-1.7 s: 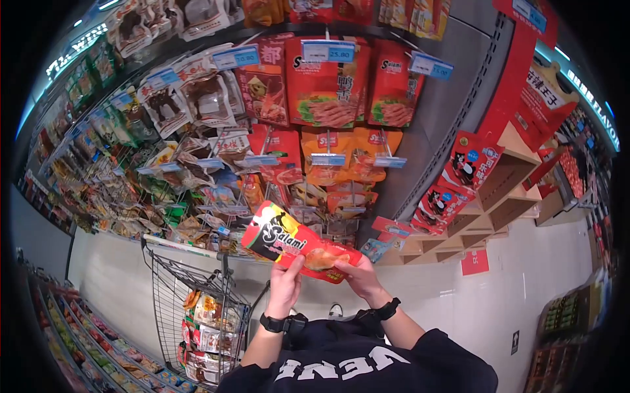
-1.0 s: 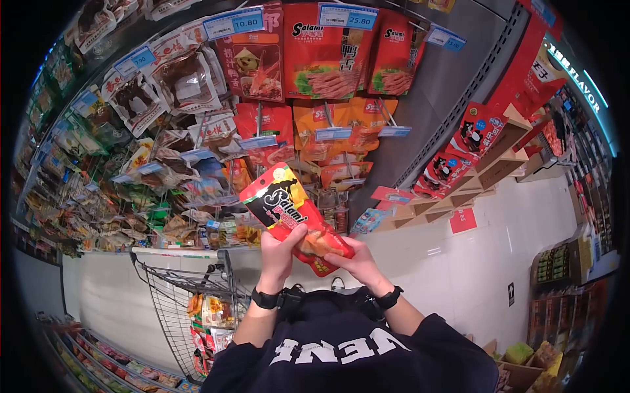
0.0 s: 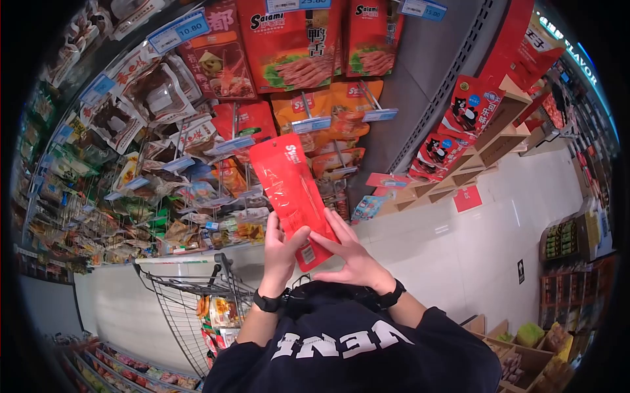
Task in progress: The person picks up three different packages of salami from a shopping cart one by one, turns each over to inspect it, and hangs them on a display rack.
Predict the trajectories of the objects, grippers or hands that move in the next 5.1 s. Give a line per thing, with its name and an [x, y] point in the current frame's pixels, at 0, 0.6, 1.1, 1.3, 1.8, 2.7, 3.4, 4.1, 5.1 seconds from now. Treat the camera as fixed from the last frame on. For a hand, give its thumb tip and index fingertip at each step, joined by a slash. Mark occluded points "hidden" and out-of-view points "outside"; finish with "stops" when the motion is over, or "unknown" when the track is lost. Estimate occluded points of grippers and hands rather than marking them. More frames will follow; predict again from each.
red and black Salami chicken leg packet: [294, 201] [302, 200] [307, 190] [303, 199] [293, 210] [321, 211] [317, 218] [319, 211] [326, 134]
left hand: [303, 227]/[290, 205] [306, 223]/[295, 209] [309, 230]/[296, 208] [313, 229]/[300, 207] [306, 225]/[303, 216] [310, 230]/[310, 221] [307, 227]/[301, 209] [289, 219]/[308, 219] [325, 186]/[324, 156]
right hand: [318, 273]/[313, 234] [323, 247]/[320, 228] [330, 234]/[331, 213] [322, 248]/[322, 216] [324, 243]/[330, 211] [328, 237]/[328, 222] [338, 226]/[343, 211] [357, 212]/[337, 215] [370, 156]/[367, 130]

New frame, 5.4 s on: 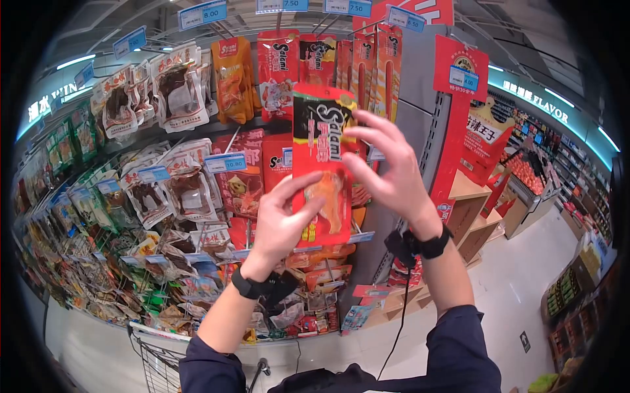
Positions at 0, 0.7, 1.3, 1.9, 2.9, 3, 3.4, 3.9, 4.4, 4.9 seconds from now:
red and black Salami chicken leg packet: [322, 165] [341, 79] [351, 76] [348, 77] [322, 144] [322, 144] hidden hidden hidden hidden
left hand: [324, 202]/[319, 175] [338, 94]/[335, 73] [348, 78]/[342, 62] [342, 90]/[336, 73] [322, 285]/[323, 276] [302, 318]/[302, 311] outside outside outside outside
right hand: [350, 159]/[353, 134] [368, 35]/[361, 14] [365, 28]/[368, 12] [354, 76]/[361, 59] [343, 256]/[337, 237] [318, 290]/[309, 277] outside outside outside outside

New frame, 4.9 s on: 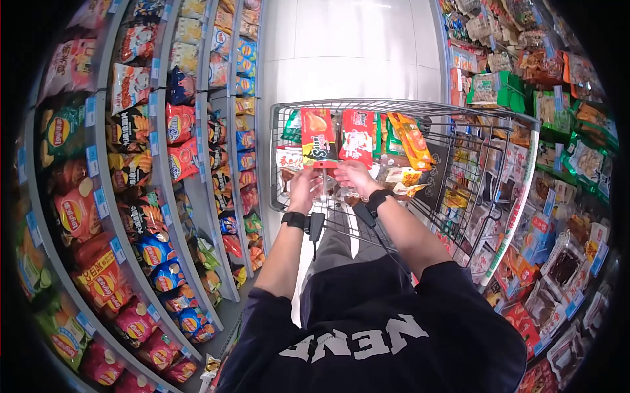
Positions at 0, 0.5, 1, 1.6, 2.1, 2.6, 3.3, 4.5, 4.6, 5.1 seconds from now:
red and black Salami chicken leg packet: [318, 137] [313, 183] [322, 276] [407, 330] [443, 365] [453, 366] [464, 365] [464, 367] [467, 367] [474, 367]
left hand: [311, 167]/[311, 169] [289, 205]/[291, 194] [281, 314]/[297, 307] [378, 370]/[394, 355] outside/[442, 388] outside/[453, 389] [462, 382]/[464, 378] outside/[454, 389] stops
right hand: [339, 163]/[337, 166] [352, 196]/[346, 198] [369, 290]/[360, 272] [429, 367]/[432, 359] outside/[437, 389] outside/[442, 390] outside/[450, 392] outside/[441, 392] outside/[443, 392] outside

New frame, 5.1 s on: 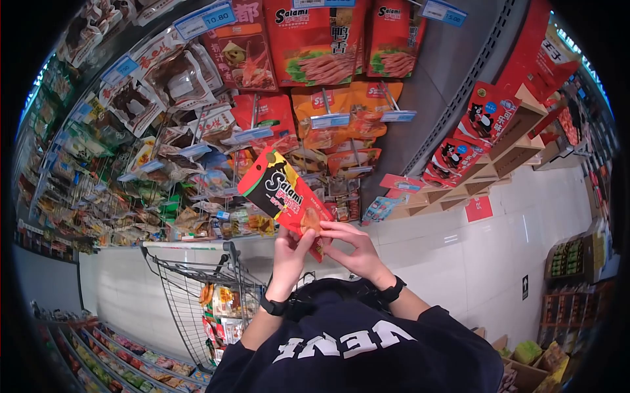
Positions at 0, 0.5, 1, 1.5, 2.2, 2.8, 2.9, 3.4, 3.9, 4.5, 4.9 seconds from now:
red and black Salami chicken leg packet: [288, 200] [320, 208] [328, 218] [319, 213] [331, 233] [322, 226] [323, 213] [321, 197] [319, 72] outside outside
left hand: [312, 232]/[304, 215] [315, 232]/[312, 219] [316, 235]/[313, 227] [315, 241]/[311, 233] [295, 227]/[309, 226] [284, 218]/[307, 217] [290, 220]/[310, 220] [320, 227]/[308, 221] [316, 134]/[299, 121] outside unknown
right hand: [326, 251]/[323, 233] [338, 234]/[338, 218] [344, 230]/[339, 221] [344, 231]/[336, 222] [359, 215]/[342, 218] [356, 219]/[340, 216] [355, 220]/[340, 218] [380, 185]/[368, 177] outside unknown

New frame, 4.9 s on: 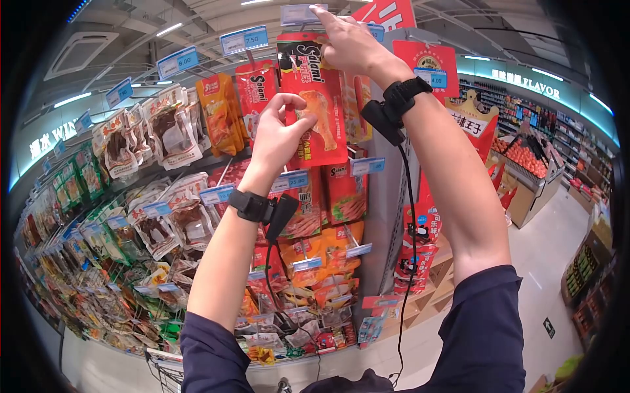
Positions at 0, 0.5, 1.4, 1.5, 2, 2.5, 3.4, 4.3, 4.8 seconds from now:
red and black Salami chicken leg packet: [312, 100] [312, 101] [306, 116] [306, 116] [306, 116] hidden hidden hidden hidden
left hand: [313, 117]/[303, 105] [311, 113]/[300, 103] [339, 203]/[324, 180] [345, 254]/[336, 234] [285, 383]/[281, 379] outside outside outside outside
right hand: [326, 42]/[318, 8] [326, 51]/[320, 16] [355, 174]/[365, 141] [353, 221]/[357, 193] [307, 372]/[300, 363] outside outside outside outside

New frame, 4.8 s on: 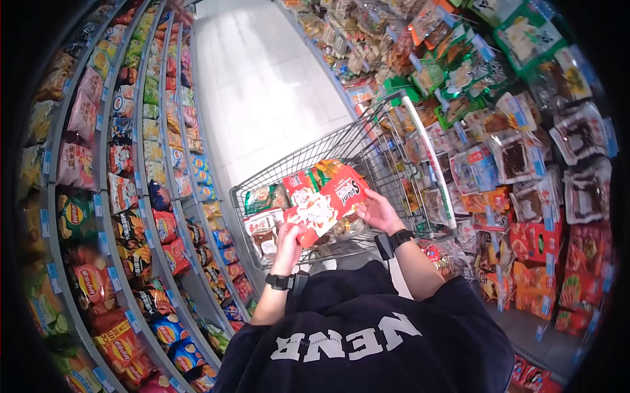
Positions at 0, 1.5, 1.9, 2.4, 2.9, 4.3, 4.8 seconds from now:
red Salami packet with white cartoon: [324, 203] [498, 323] [502, 322] [522, 301] [520, 297] [501, 319] [510, 305]
left hand: [301, 230]/[303, 215] [501, 334]/[504, 326] [503, 336]/[506, 330] [510, 319]/[516, 306] [515, 315]/[519, 303] [515, 316]/[515, 310] [512, 313]/[518, 302]
right hand: [367, 190]/[357, 191] [490, 358]/[492, 347] [492, 353]/[492, 343] [502, 333]/[510, 321] [499, 329]/[511, 322] [509, 329]/[519, 321] [506, 326]/[510, 317]

